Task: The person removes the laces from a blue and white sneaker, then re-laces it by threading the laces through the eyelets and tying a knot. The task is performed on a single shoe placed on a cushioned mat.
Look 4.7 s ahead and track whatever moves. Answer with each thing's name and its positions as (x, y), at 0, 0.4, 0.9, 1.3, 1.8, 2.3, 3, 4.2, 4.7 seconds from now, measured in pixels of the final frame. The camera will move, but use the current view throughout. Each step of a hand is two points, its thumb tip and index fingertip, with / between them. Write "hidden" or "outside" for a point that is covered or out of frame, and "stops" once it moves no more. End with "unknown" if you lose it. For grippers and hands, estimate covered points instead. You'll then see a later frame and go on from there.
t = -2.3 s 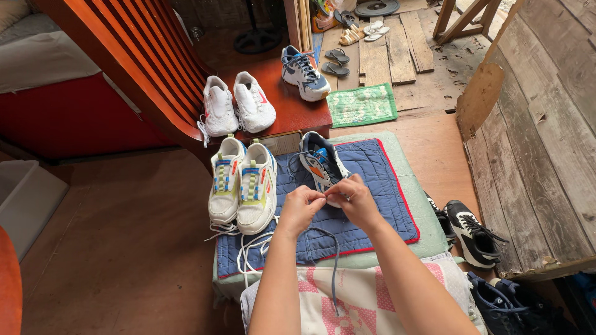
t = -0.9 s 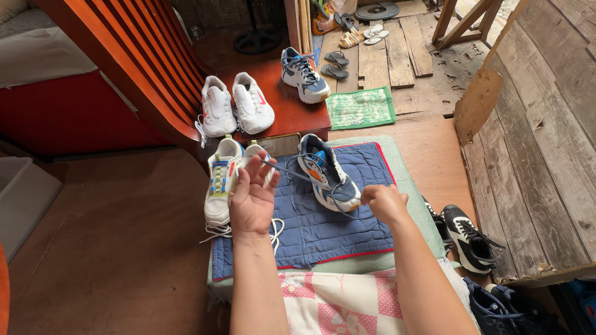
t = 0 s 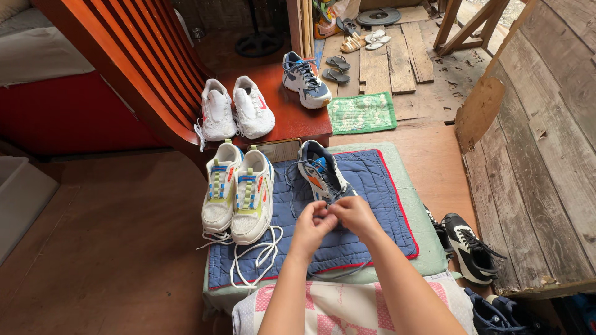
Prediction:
blue shoelace: (326, 207) (328, 198) (325, 199) (327, 197) (329, 196) (328, 194) (314, 164) (322, 198) (326, 194)
left hand: (335, 218)/(327, 203) (322, 204)/(319, 200) (322, 200)/(319, 201) (325, 200)/(322, 201) (327, 199)/(323, 201) (329, 197)/(327, 197) (328, 190)/(333, 177) (317, 193)/(323, 193) (317, 195)/(322, 194)
right hand: (331, 207)/(329, 214) (339, 193)/(336, 189) (337, 197)/(331, 192) (336, 198)/(332, 192) (335, 199)/(332, 195) (336, 196)/(331, 190) (336, 192)/(332, 188) (331, 201)/(327, 194) (357, 177)/(358, 163)

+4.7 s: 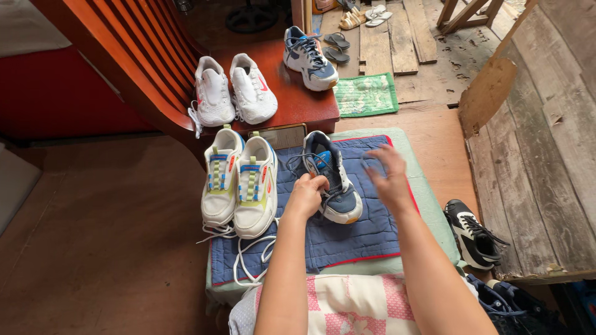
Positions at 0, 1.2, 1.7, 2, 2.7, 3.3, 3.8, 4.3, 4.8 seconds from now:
blue shoelace: (332, 188) (350, 187) (341, 192) (331, 191) (327, 201) (322, 193) (313, 194) (313, 193) (318, 187)
left hand: (323, 189)/(327, 187) (329, 191)/(328, 188) (329, 189)/(326, 185) (321, 180)/(321, 173) (320, 197)/(322, 201) (319, 193)/(320, 200) (320, 192)/(321, 197) (321, 196)/(318, 194) (322, 196)/(315, 191)
right hand: (367, 170)/(368, 154) (361, 182)/(375, 156) (334, 207)/(331, 198) (336, 205)/(334, 202) (334, 205)/(331, 201) (343, 194)/(334, 189) (332, 203)/(330, 197) (335, 191)/(328, 181) (334, 186)/(332, 181)

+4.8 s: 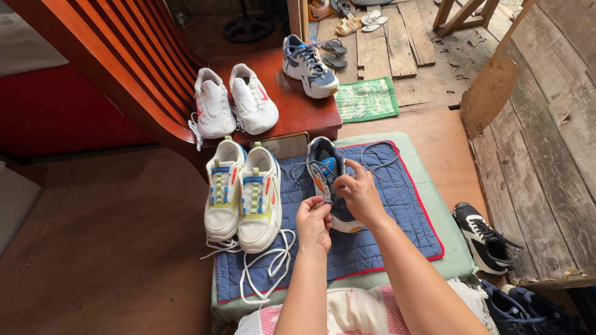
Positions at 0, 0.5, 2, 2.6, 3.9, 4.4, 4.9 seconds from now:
blue and white sneaker: (331, 182) (331, 184) (331, 183) (337, 186) (341, 181) (343, 178) (347, 183)
blue shoelace: (330, 198) (336, 199) (345, 194) (353, 173) (353, 173) (354, 180) (333, 184)
left hand: (328, 204)/(320, 198) (322, 199)/(318, 198) (333, 195)/(324, 199) (319, 191)/(322, 187) (338, 192)/(339, 172) (336, 179)/(332, 179) (324, 184)/(318, 167)
right hand: (340, 194)/(338, 188) (338, 212)/(339, 203) (340, 195)/(339, 191) (358, 181)/(357, 162) (358, 192)/(356, 178) (345, 212)/(348, 182) (355, 194)/(355, 171)

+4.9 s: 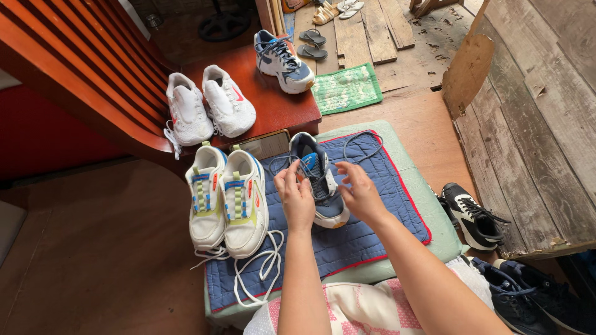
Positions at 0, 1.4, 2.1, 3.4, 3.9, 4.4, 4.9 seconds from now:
blue and white sneaker: (319, 181) (269, 199) (269, 199) (297, 189) (320, 184) (306, 188) (313, 182)
blue shoelace: (320, 189) (320, 189) (320, 189) (306, 192) (322, 191) (307, 187) (314, 182)
left hand: (307, 181)/(299, 164) (300, 198)/(301, 197) (300, 189)/(306, 185) (312, 187)/(311, 184) (307, 191)/(312, 187) (314, 191)/(319, 183) (308, 182)/(315, 179)
right hand: (338, 188)/(337, 165) (357, 200)/(362, 194) (344, 187)/(340, 181) (323, 186)/(316, 177) (327, 183)/(323, 180) (321, 180)/(321, 174) (326, 177)/(322, 172)

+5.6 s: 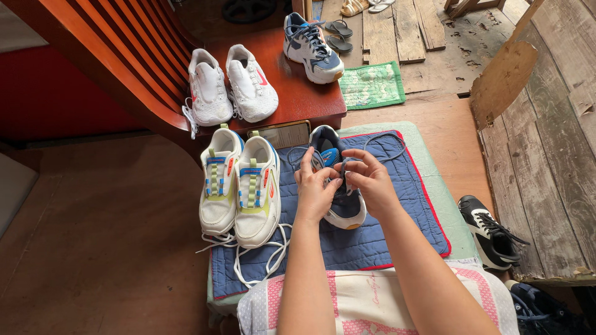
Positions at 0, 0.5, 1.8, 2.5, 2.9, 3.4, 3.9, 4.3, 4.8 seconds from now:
blue shoelace: (343, 173) (347, 176) (344, 170) (328, 161) (334, 166) (340, 168) (339, 169) (338, 176) (341, 186)
left hand: (341, 182)/(338, 177) (346, 186)/(342, 185) (332, 180)/(336, 183) (274, 170)/(281, 171) (275, 176)/(277, 175) (302, 163)/(305, 156) (326, 173)/(326, 173) (333, 178)/(332, 178) (336, 186)/(339, 182)
right hand: (347, 174)/(345, 155) (359, 163)/(364, 149) (369, 156)/(381, 145) (404, 146)/(412, 137) (414, 151)/(434, 141) (374, 160)/(392, 137) (359, 164)/(363, 153) (352, 171)/(351, 159) (354, 183)/(350, 172)

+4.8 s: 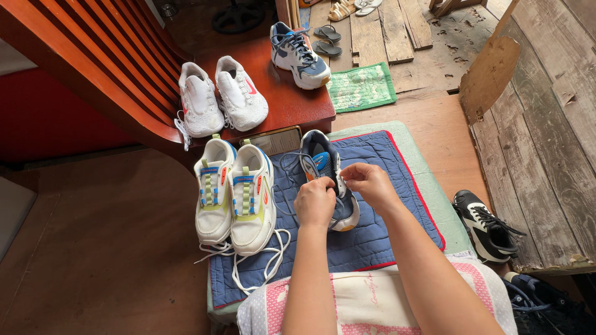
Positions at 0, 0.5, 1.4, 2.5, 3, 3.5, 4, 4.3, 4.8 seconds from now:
blue shoelace: (333, 189) (339, 192) (340, 188) (345, 184) (344, 192) (342, 185) (348, 179) (340, 185) (344, 181)
left hand: (329, 189)/(331, 185) (336, 190)/(335, 187) (335, 185)/(337, 185) (331, 181)/(332, 177) (331, 181)/(334, 177) (330, 181)/(335, 178) (327, 179)/(333, 176) (319, 173)/(325, 164) (328, 183)/(332, 177)
right hand: (347, 185)/(342, 174) (347, 189)/(342, 178) (346, 189)/(343, 176) (359, 170)/(356, 169) (350, 185)/(350, 176) (375, 163)/(379, 142) (368, 163)/(366, 164) (362, 172)/(364, 147) (358, 166)/(360, 166)

